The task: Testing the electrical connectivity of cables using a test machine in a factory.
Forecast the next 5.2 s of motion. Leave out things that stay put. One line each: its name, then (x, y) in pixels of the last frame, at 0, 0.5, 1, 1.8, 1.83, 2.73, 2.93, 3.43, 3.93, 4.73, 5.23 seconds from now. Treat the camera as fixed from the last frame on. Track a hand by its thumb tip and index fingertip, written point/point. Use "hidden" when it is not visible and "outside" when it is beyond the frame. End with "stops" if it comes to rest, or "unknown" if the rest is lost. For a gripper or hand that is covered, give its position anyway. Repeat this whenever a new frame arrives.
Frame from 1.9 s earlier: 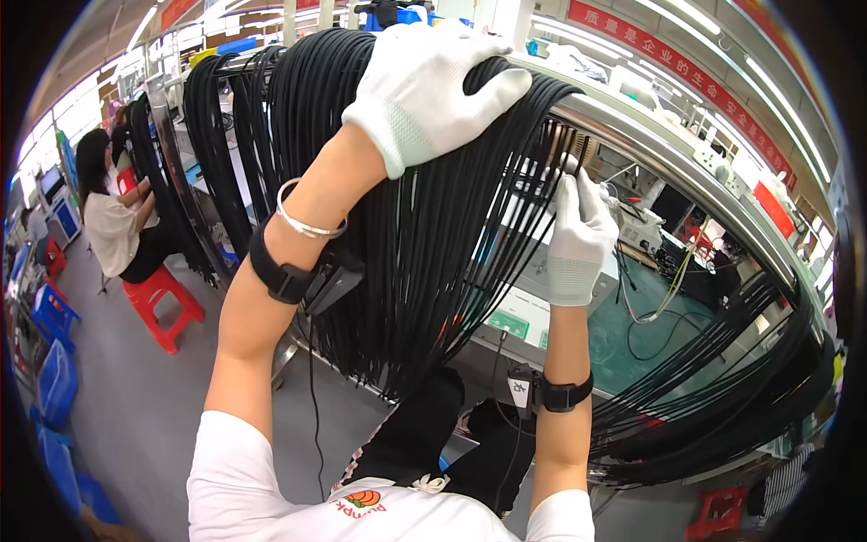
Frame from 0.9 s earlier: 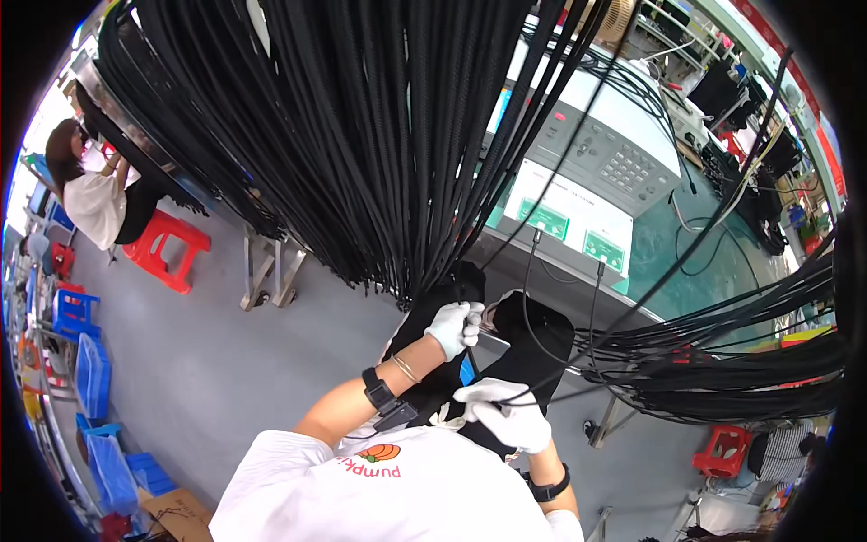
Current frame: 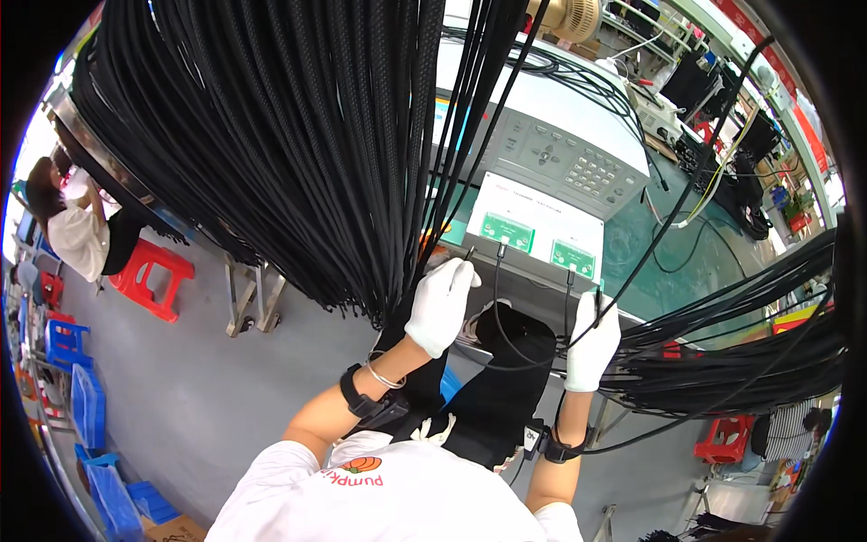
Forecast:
black braided cable: (496, 305) (510, 335) (515, 354) (700, 275) (700, 275) hidden hidden hidden hidden hidden hidden
black braided cable: (650, 251) (662, 268) (672, 286) (663, 285) (663, 284) (672, 296) (667, 294) (495, 275) stops
black braided cable: hidden hidden hidden hidden hidden hidden hidden hidden hidden (596, 207) (636, 308)
left hand: (465, 270)/(473, 268) (492, 260)/(493, 279) (504, 282)/(506, 295) (497, 251)/(514, 294) (497, 251)/(513, 294) (499, 246)/(516, 288) (495, 251)/(514, 282) (528, 421)/(563, 378) (505, 378)/(535, 345) (443, 343)/(460, 343) (448, 321)/(461, 327)
right hand: (590, 295)/(591, 300) (566, 285)/(555, 296) (554, 304)/(542, 318) (568, 292)/(543, 302) (568, 292)/(543, 302) (575, 287)/(547, 294) (575, 288)/(547, 291) (607, 421)/(633, 370) (595, 148)/(616, 98) (501, 298)/(487, 281) (456, 433)/(436, 416)

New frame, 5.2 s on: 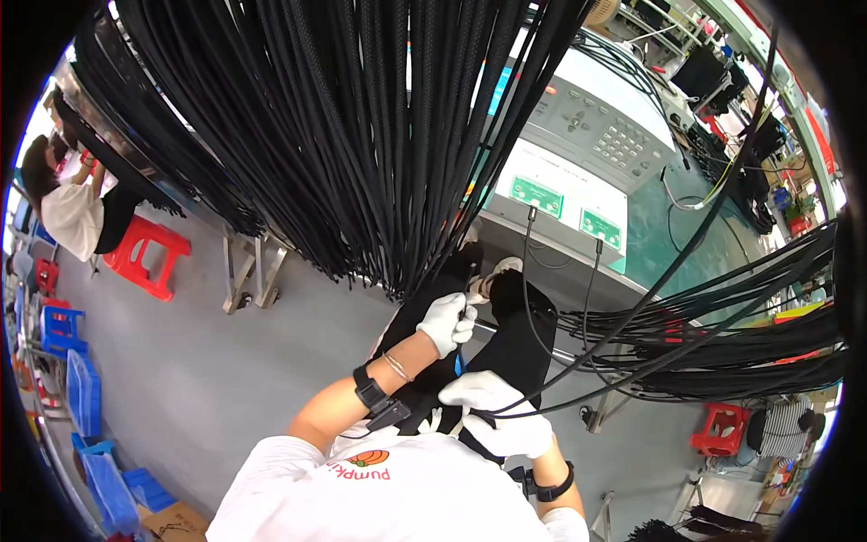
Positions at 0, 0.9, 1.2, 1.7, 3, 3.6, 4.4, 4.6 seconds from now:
black braided cable: (526, 291) (530, 303) (534, 305) (532, 308) hidden hidden hidden hidden
black braided cable: (657, 285) (644, 203) (652, 193) (639, 175) (669, 242) (664, 216) (528, 265) (528, 265)
left hand: (461, 294)/(475, 300) (525, 225)/(527, 241) (532, 219)/(534, 240) (533, 225)/(532, 250) (527, 209)/(539, 244) (518, 391)/(548, 350) (502, 319)/(531, 290) (487, 300)/(527, 259)
right hand: (475, 411)/(455, 393) (610, 274)/(613, 266) (596, 256)/(585, 264) (596, 252)/(583, 275) (596, 257)/(564, 274) (661, 287)/(656, 271) outside outside

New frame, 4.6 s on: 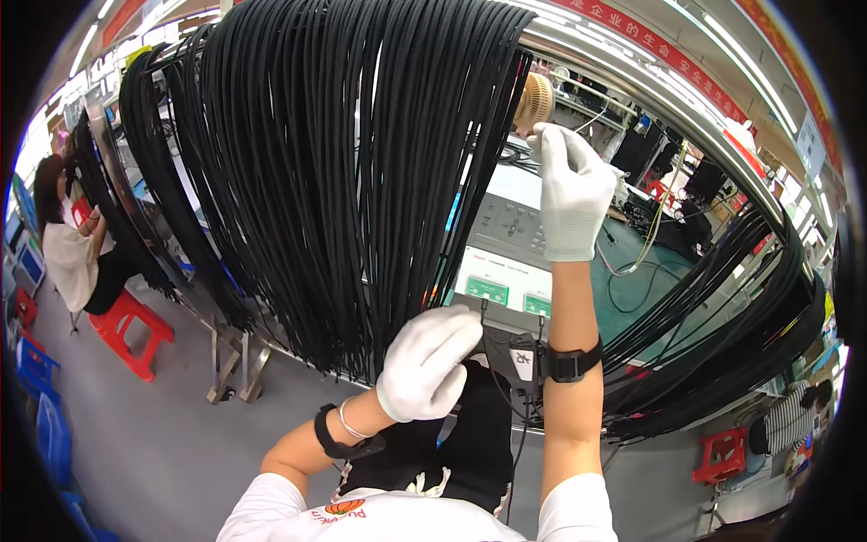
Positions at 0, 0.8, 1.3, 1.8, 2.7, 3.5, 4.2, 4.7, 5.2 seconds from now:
black braided cable: (488, 352) (488, 352) (488, 352) (488, 352) (506, 380) (618, 294) hidden hidden hidden
black braided cable: (522, 129) (567, 236) (603, 320) (627, 329) (652, 295) (657, 317) (646, 311) (647, 312) (481, 329)
left hand: (453, 362)/(476, 326) (480, 403)/(490, 367) (437, 383)/(444, 385) (446, 380)/(454, 360) (485, 307)/(488, 325) (485, 313)/(494, 342) (488, 306)/(491, 338) (474, 330)/(472, 312) (528, 433)/(550, 398)
right hand: (538, 127)/(536, 125) (515, 300)/(507, 283) (445, 451)/(432, 449) (466, 373)/(463, 375) (543, 320)/(532, 338) (545, 337)/(529, 348) (541, 335)/(525, 346) (544, 328)/(526, 337) (606, 347)/(633, 300)

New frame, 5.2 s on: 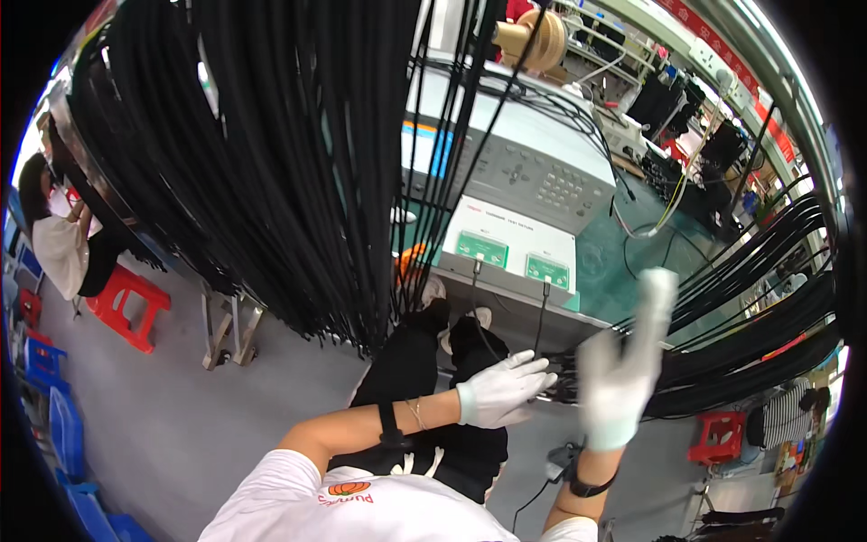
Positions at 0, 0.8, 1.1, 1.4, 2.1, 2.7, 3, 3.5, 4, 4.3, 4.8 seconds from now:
black braided cable: (475, 305) (475, 305) (475, 305) (475, 305) (475, 305) (485, 346) (488, 345) (490, 368) (656, 247) stops
black braided cable: hidden (553, 242) (590, 218) (613, 267) (658, 311) (709, 284) (707, 277) (694, 289) (693, 307) (697, 309) (693, 319)
left hand: (524, 411)/(551, 374) (446, 376)/(469, 351) (470, 362)/(487, 312) (419, 358)/(447, 372) (434, 353)/(435, 313) (476, 276)/(480, 292) (482, 270)/(487, 291) (487, 299)/(485, 322) (477, 269)/(506, 302) (477, 262)/(505, 298) (476, 260)/(504, 294)
right hand: (621, 335)/(659, 281) (681, 161)/(672, 139) (540, 274)/(549, 231) (460, 362)/(442, 358) (464, 340)/(453, 340) (555, 297)/(551, 300) (551, 294)/(541, 308) (542, 307)/(532, 331) (544, 304)/(522, 318) (543, 300)/(517, 320) (550, 292)/(522, 312)

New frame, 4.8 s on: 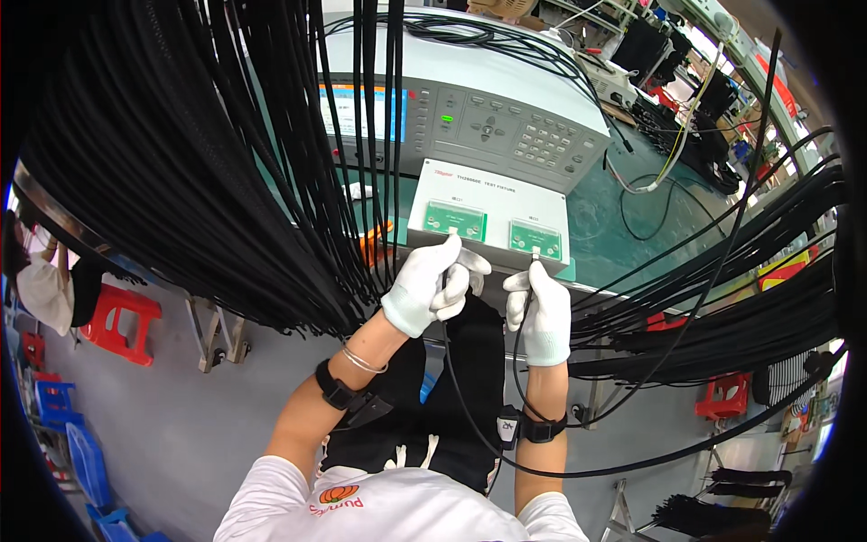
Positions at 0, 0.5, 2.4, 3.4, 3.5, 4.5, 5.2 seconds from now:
black braided cable: (704, 291) (689, 282) (483, 317) (483, 317) (483, 317) (510, 343) hidden
black braided cable: hidden hidden (608, 242) (497, 395) (498, 390) (622, 225) (560, 207)
left hand: (450, 233)/(486, 269) (517, 432)/(543, 377) (418, 331)/(441, 342) (442, 268)/(453, 273) (446, 262)/(458, 272) (463, 274)/(471, 288) (456, 239)/(475, 272)
right hand: (541, 262)/(509, 286) (643, 322)/(637, 305) (435, 401)/(414, 401) (558, 288)/(550, 279) (560, 281)/(556, 273) (547, 291)/(532, 298) (535, 269)/(509, 288)

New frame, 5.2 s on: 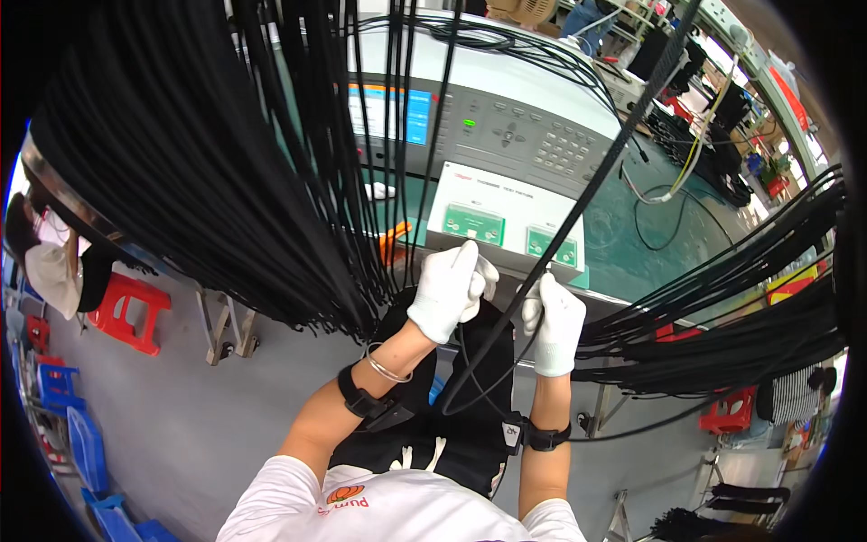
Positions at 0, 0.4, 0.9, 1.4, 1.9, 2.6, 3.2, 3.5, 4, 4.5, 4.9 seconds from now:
black braided cable: (576, 214) (531, 198) (538, 213) (462, 286) (462, 286) (462, 286) (462, 286) (462, 286) (493, 336) (491, 333) (495, 376)
black braided cable: hidden hidden hidden hidden (438, 187) (597, 209) (656, 258) (662, 262) (635, 212) (648, 237) (653, 247)
left hand: (474, 242)/(491, 276) (468, 245)/(488, 277) (452, 305)/(459, 282) (540, 397)/(568, 354) (439, 354)/(451, 332) (416, 351)/(430, 353) (437, 353)/(440, 344) (437, 296)/(452, 310) (475, 249)/(487, 270) (474, 246)/(484, 270) (492, 288)/(493, 309)
right hand: (550, 275)/(523, 293) (554, 274)/(523, 289) (554, 276)/(529, 284) (644, 318)/(688, 264) (482, 94)/(491, 57) (478, 315)/(453, 308) (462, 358)/(460, 338) (533, 301)/(515, 298) (562, 271)/(553, 281) (556, 262)/(540, 285) (547, 290)/(536, 316)

